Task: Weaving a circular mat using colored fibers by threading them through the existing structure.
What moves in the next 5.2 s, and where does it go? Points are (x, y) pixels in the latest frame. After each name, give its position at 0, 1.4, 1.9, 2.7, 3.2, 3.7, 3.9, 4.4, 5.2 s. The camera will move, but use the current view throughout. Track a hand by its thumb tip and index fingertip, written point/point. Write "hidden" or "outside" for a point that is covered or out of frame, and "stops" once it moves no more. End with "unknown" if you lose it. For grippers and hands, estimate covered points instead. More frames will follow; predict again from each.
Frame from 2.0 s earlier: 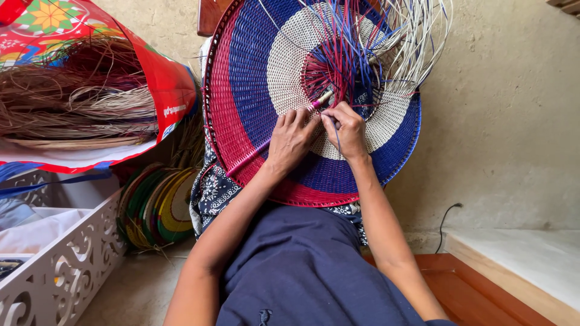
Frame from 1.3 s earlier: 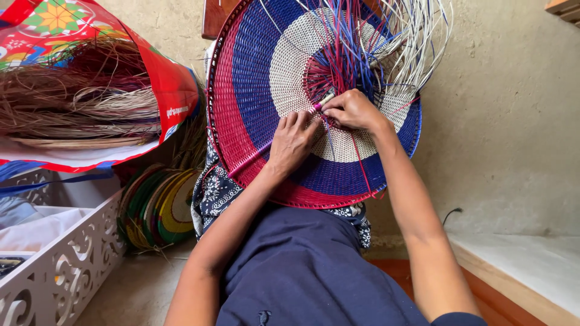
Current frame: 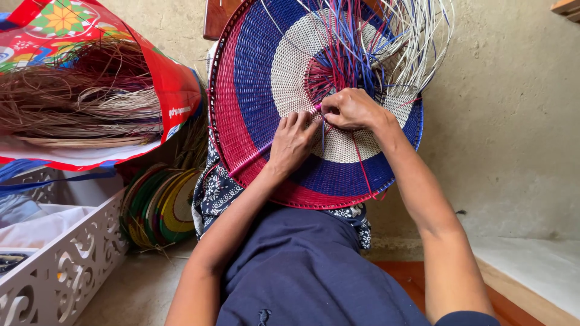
left hand: (314, 131)/(319, 122) (321, 117)/(318, 118) (321, 115)/(315, 117) (322, 116)/(319, 118) (320, 115)/(316, 116) (318, 115)/(315, 115) (319, 115)/(316, 115) (317, 125)/(316, 120) (308, 120)/(312, 114)

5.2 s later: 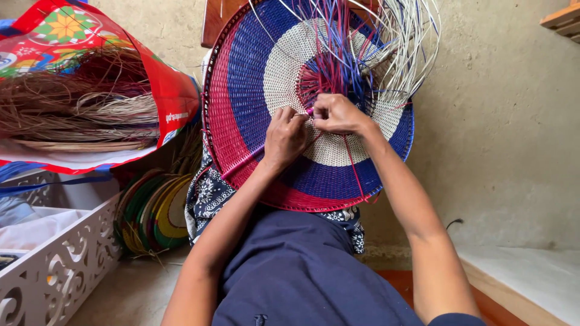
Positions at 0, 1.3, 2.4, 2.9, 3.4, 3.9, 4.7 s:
round red, blue and cream woven mat: (308, 99) (304, 98) (305, 104) (295, 99) (296, 103) (317, 100) (299, 93)
left hand: (301, 125)/(305, 120) (303, 127)/(307, 112) (227, 102)/(238, 103) (231, 98)/(229, 103) (201, 94)/(198, 106) (151, 142)/(150, 145) (278, 122)/(275, 105)
right hand: (315, 124)/(320, 120) (334, 134)/(336, 136) (318, 136)/(319, 119) (314, 133)/(315, 120) (321, 140)/(330, 119) (332, 154)/(329, 143) (323, 164)/(321, 160)

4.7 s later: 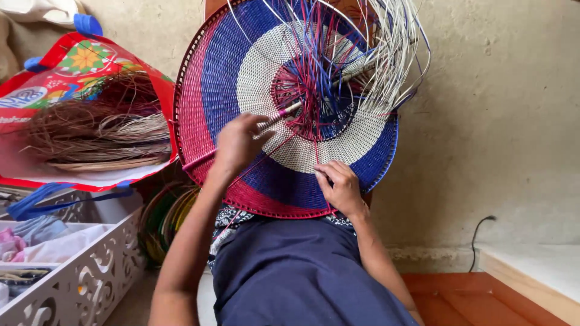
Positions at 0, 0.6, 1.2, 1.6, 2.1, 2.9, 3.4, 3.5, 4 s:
round red, blue and cream woven mat: (286, 105) (284, 107) (287, 107) (285, 106) (310, 37) (291, 106) (289, 108) (289, 104) (282, 105)
left hand: (271, 134)/(267, 118) (302, 98)/(293, 107) (266, 57)/(253, 46) (174, 124)/(160, 120) (274, 117)/(268, 97) (244, 175)/(243, 163) (284, 108)/(286, 83) (285, 106)/(286, 86) (291, 142)/(290, 130)
right hand: (316, 172)/(313, 169) (308, 175)/(307, 168) (309, 177)/(307, 163) (342, 164)/(343, 154) (381, 166)/(379, 160) (330, 172)/(331, 161) (320, 93)/(310, 79) (314, 97)/(304, 82) (396, 134)/(388, 135)

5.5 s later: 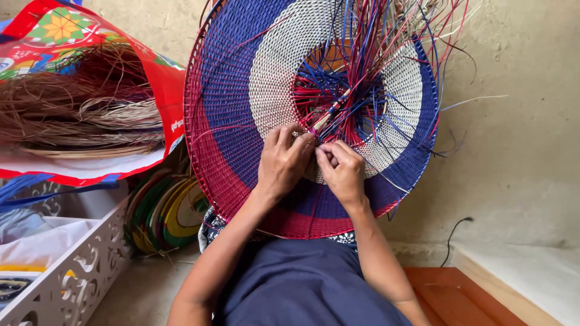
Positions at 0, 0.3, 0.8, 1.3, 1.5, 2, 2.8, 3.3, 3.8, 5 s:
round red, blue and cream woven mat: (311, 107) (309, 106) (307, 107) (311, 111) (322, 114) (328, 125) (325, 128) (327, 121) stops
left hand: (312, 144)/(312, 138) (311, 143)/(311, 142) (311, 143)/(315, 138) (314, 141)/(315, 134) (321, 147)/(323, 141) stops
right hand: (320, 150)/(318, 149) (324, 150)/(324, 139) (323, 149)/(322, 139) (325, 139)/(325, 136) (332, 141)/(330, 137) (334, 134)/(332, 132) (333, 135)/(329, 133) (334, 144)/(332, 142) (335, 139)/(333, 137) (330, 149)/(335, 144)

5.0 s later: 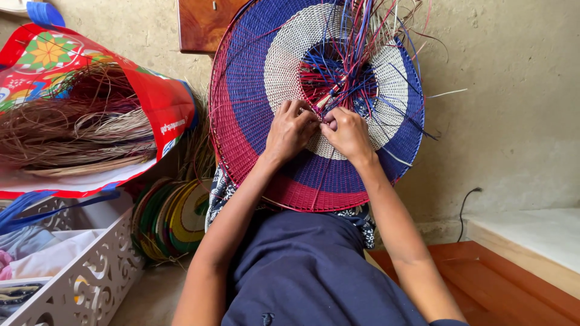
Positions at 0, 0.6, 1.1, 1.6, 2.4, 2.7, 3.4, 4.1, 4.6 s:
left hand: (315, 125)/(314, 121) (315, 124)/(313, 121) (315, 124)/(313, 121) (315, 124)/(315, 120) (315, 124)/(314, 120) (314, 124)/(314, 120) (238, 134)/(238, 130) (315, 116)/(313, 113) (315, 116)/(315, 113)
right hand: (322, 128)/(327, 122) (327, 119)/(324, 117) (327, 117)/(326, 116) (323, 114)/(323, 113) (328, 117)/(327, 115) (323, 114)/(323, 114) (326, 116)/(327, 116) stops

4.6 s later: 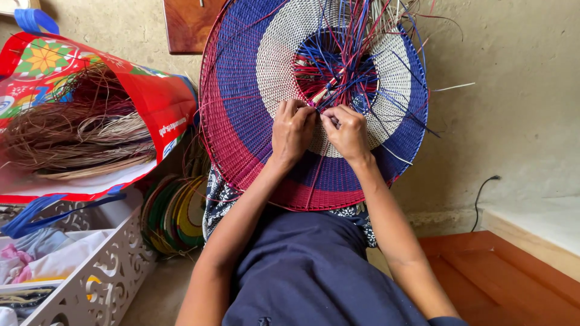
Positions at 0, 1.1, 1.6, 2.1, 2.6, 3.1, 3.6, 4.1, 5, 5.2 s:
right hand: (323, 117)/(322, 117) (321, 112)/(321, 112) (319, 112)/(319, 113) (322, 111)/(317, 108) (319, 123)/(318, 108) (321, 116)/(322, 114) (320, 111)/(321, 110) (320, 112)/(322, 110) (318, 106)/(322, 108) (314, 108)/(319, 107)

